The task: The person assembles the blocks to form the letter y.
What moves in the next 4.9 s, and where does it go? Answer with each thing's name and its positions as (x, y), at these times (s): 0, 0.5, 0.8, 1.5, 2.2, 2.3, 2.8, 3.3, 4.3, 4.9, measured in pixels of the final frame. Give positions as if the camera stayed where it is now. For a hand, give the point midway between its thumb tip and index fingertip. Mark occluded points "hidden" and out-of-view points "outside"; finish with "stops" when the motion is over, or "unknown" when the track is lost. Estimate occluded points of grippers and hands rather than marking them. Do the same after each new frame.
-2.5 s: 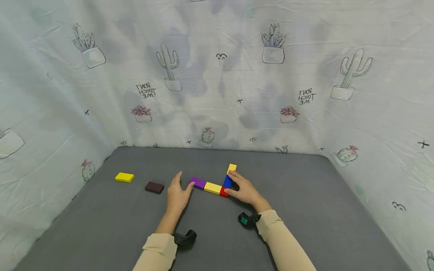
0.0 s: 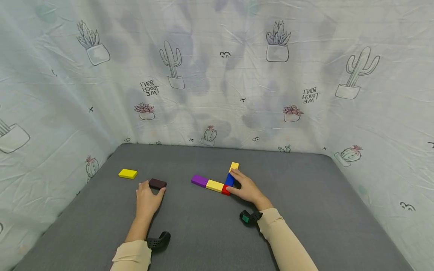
dark brown block: (157, 184) (158, 184) (159, 184) (164, 185) (180, 190) (183, 190) (202, 199) (218, 204) (222, 204) (222, 202)
left hand: (151, 187) (153, 187) (154, 186) (159, 186) (176, 191) (180, 192) (199, 199) (216, 205) stops

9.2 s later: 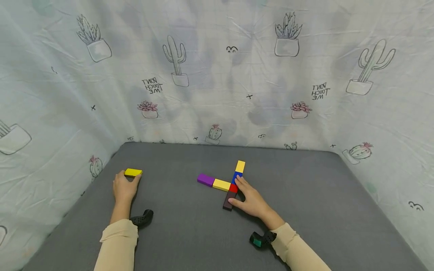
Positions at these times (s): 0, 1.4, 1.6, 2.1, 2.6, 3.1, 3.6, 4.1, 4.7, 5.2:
bright yellow block: (134, 172) (135, 170) (140, 167) (149, 161) (166, 157) (184, 164) (200, 182) (212, 195) (222, 217) (223, 221)
left hand: (126, 174) (127, 171) (132, 168) (142, 161) (160, 157) (180, 163) (196, 181) (208, 194) (218, 215) (221, 219)

